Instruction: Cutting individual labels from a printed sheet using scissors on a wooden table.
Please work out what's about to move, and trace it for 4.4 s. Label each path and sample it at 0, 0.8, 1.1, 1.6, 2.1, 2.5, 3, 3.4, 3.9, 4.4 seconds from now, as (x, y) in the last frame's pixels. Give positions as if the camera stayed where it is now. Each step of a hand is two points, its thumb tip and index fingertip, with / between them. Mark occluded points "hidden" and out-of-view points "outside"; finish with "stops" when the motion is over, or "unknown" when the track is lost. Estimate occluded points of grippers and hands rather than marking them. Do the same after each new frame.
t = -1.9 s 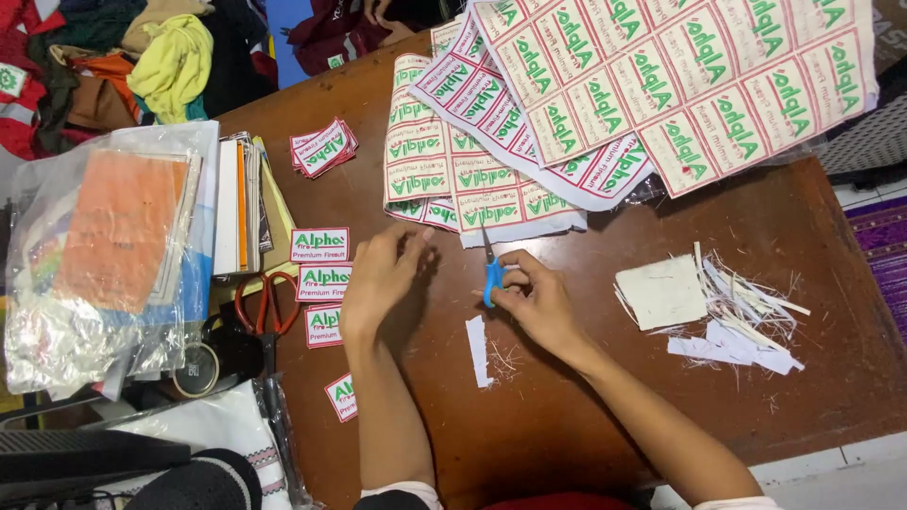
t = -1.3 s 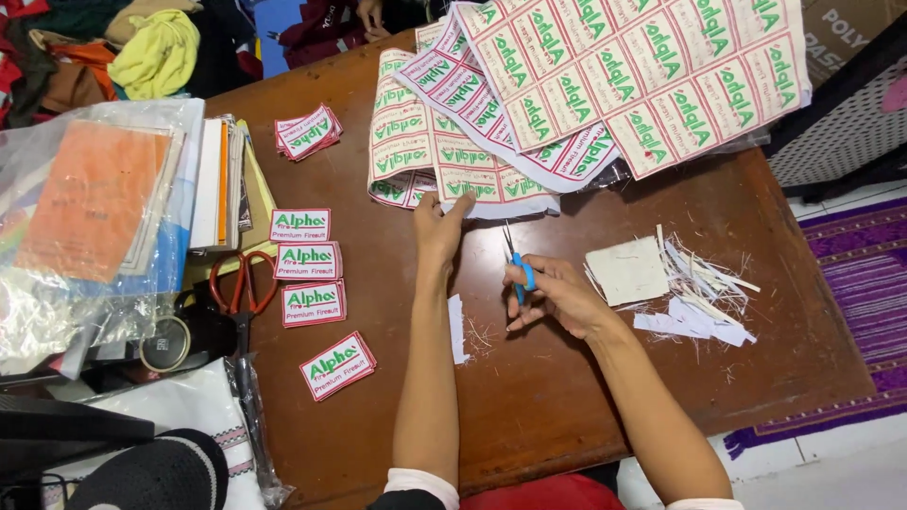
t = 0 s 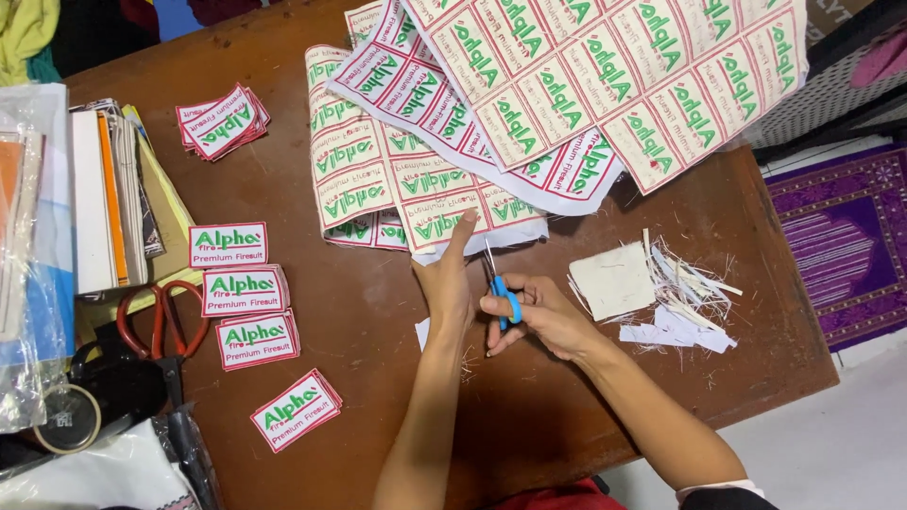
small blue-handled scissors: (500, 289) (507, 272) (507, 271) (512, 273) (508, 293) (511, 279) (508, 270) (511, 270) (510, 274) (511, 277)
left hand: (477, 209)/(436, 200) (452, 231)/(452, 221) (470, 229)/(458, 220) (474, 228)/(452, 219) (477, 225)/(455, 217) (482, 227)/(454, 213) (488, 225)/(458, 213) stops
right hand: (480, 302)/(483, 306) (489, 283)/(491, 288) (489, 285)/(489, 287) (496, 285)/(503, 290) (496, 323)/(501, 315) (497, 297)/(500, 300) (494, 284)/(496, 287) (497, 287)/(497, 286) (491, 294)/(497, 289) (492, 296)/(497, 291)

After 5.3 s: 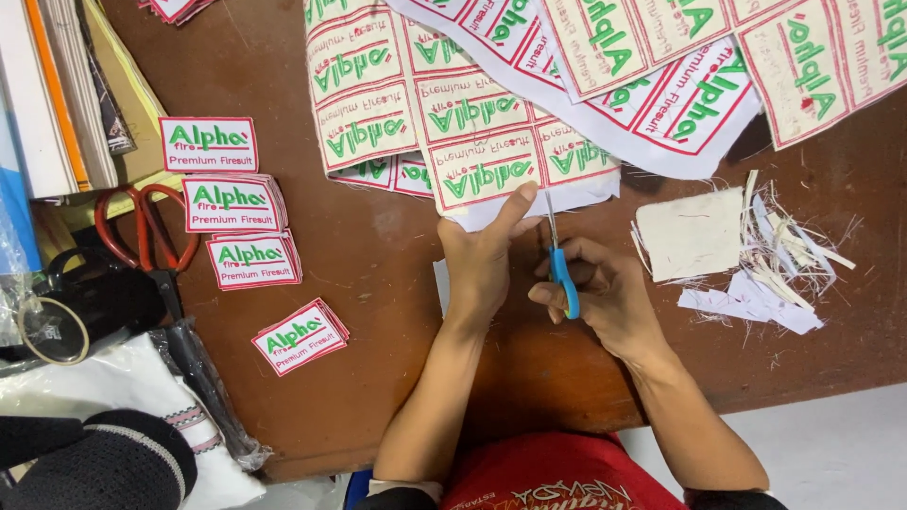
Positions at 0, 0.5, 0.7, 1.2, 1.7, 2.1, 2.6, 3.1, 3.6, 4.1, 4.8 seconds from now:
small blue-handled scissors: (558, 261) (560, 259) (557, 258) (557, 252) (556, 247) (557, 247) (557, 238) stops
right hand: (531, 293)/(541, 271) (531, 292)/(542, 273) (528, 291)/(540, 271) (526, 287)/(538, 266) (526, 278)/(537, 257) (526, 279)/(536, 256) (527, 268)/(537, 248) (528, 269)/(538, 245) (528, 268)/(538, 248) (522, 270)/(533, 246) (519, 265)/(531, 242)

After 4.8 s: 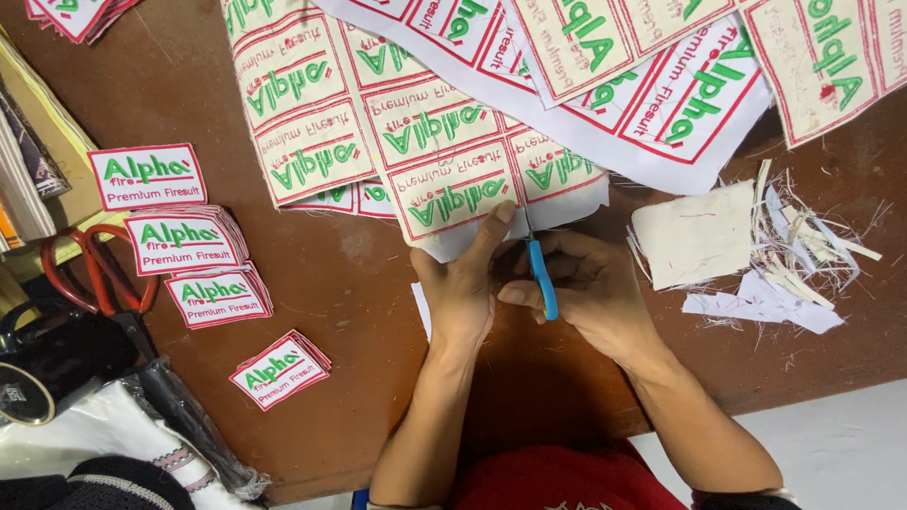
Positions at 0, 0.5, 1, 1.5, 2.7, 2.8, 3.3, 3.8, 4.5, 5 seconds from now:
cream label sheet with slits: (408, 132) (407, 130) (407, 129) (405, 129) (405, 130) (406, 131) (407, 132) (405, 130) (418, 140) (423, 154)
left hand: (517, 206)/(480, 175) (515, 206)/(479, 176) (515, 205)/(480, 175) (517, 204)/(481, 179) (518, 203)/(481, 176) (518, 203)/(480, 175) (515, 202)/(479, 176) (517, 204)/(477, 177) (505, 191)/(482, 175) (528, 205)/(503, 174)
right hand: (498, 292)/(511, 262) (494, 287)/(508, 254) (494, 283)/(509, 251) (498, 284)/(512, 252) (502, 283)/(518, 256) (499, 282)/(516, 255) (493, 274)/(510, 247) (499, 277)/(517, 255) (514, 288)/(527, 265) (521, 298)/(533, 271)

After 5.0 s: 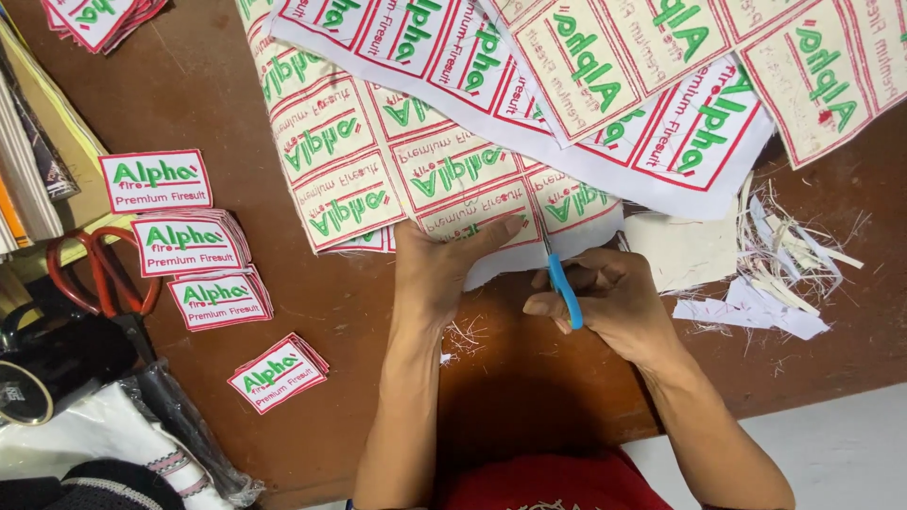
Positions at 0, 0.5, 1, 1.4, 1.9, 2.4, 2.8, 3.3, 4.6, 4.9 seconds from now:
left hand: (532, 221)/(508, 192) (530, 236)/(502, 196) stops

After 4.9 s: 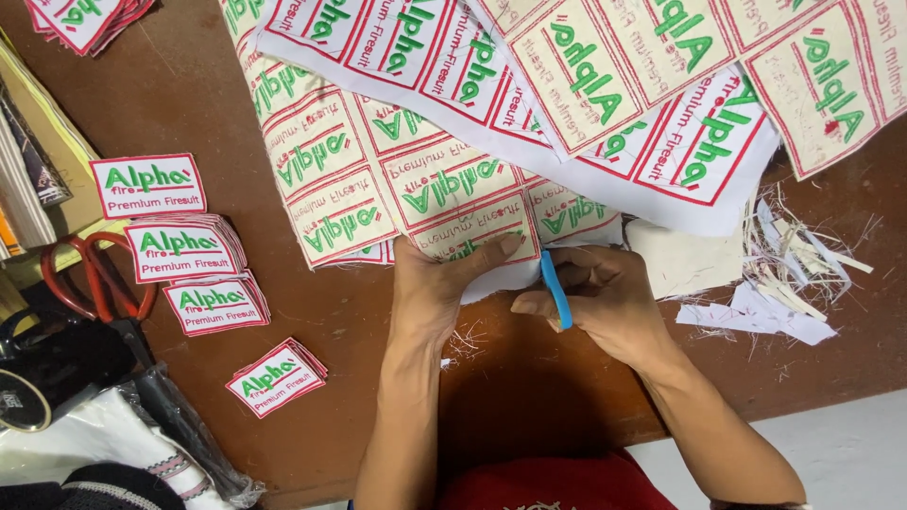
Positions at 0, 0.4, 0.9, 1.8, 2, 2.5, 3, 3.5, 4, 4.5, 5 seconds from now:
small blue-handled scissors: (548, 264) (547, 261) (545, 258) (544, 256) (543, 256) (543, 252) (543, 251) (554, 269) (645, 357) (645, 424) (601, 432)
cream label sheet with slits: (428, 186) (426, 186) (427, 187) (425, 186) (425, 187) (424, 186) (423, 186) (427, 190) (409, 218) (401, 205) (377, 198)
left hand: (521, 250)/(497, 202) (520, 249)/(499, 203) (519, 249)/(498, 204) (515, 252)/(494, 207) (517, 250)/(495, 209) (519, 251)/(497, 204) (516, 252)/(494, 202) (516, 255)/(494, 214) (375, 234)/(403, 194) (461, 272)/(420, 211) (420, 257)/(394, 206)
right hand: (514, 307)/(527, 281) (512, 305)/(525, 281) (512, 303)/(525, 280) (509, 295)/(523, 274) (510, 296)/(524, 278) (507, 295)/(523, 272) (507, 289)/(519, 271) (519, 310)/(527, 285) (613, 380)/(608, 360) (578, 442)/(604, 407) (541, 459)/(565, 429)

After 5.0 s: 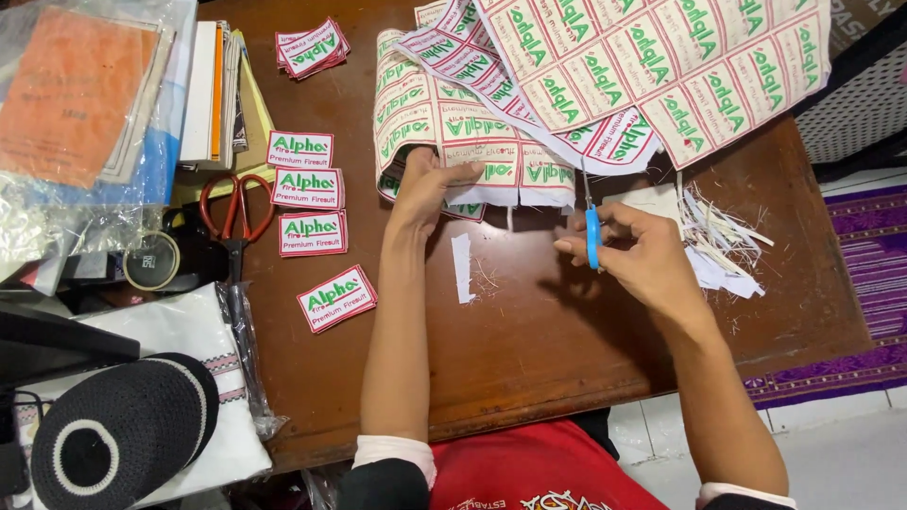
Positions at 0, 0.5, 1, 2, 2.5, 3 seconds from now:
small blue-handled scissors: (591, 222) (611, 193) (588, 159) (559, 152) (561, 137) (658, 186)
cream label sheet with slits: (461, 135) (455, 126) (455, 131) (442, 150) (443, 150) (445, 143)
left hand: (479, 172)/(465, 150) (480, 156)/(476, 146) (476, 156)/(440, 161) (469, 160)/(468, 141) (468, 149)/(460, 148) (427, 128)/(444, 131)
right hand: (555, 248)/(569, 237) (581, 224)/(595, 209) (585, 196)/(581, 188) (569, 178)/(576, 179) (559, 170)/(587, 156) (627, 169)/(659, 163)

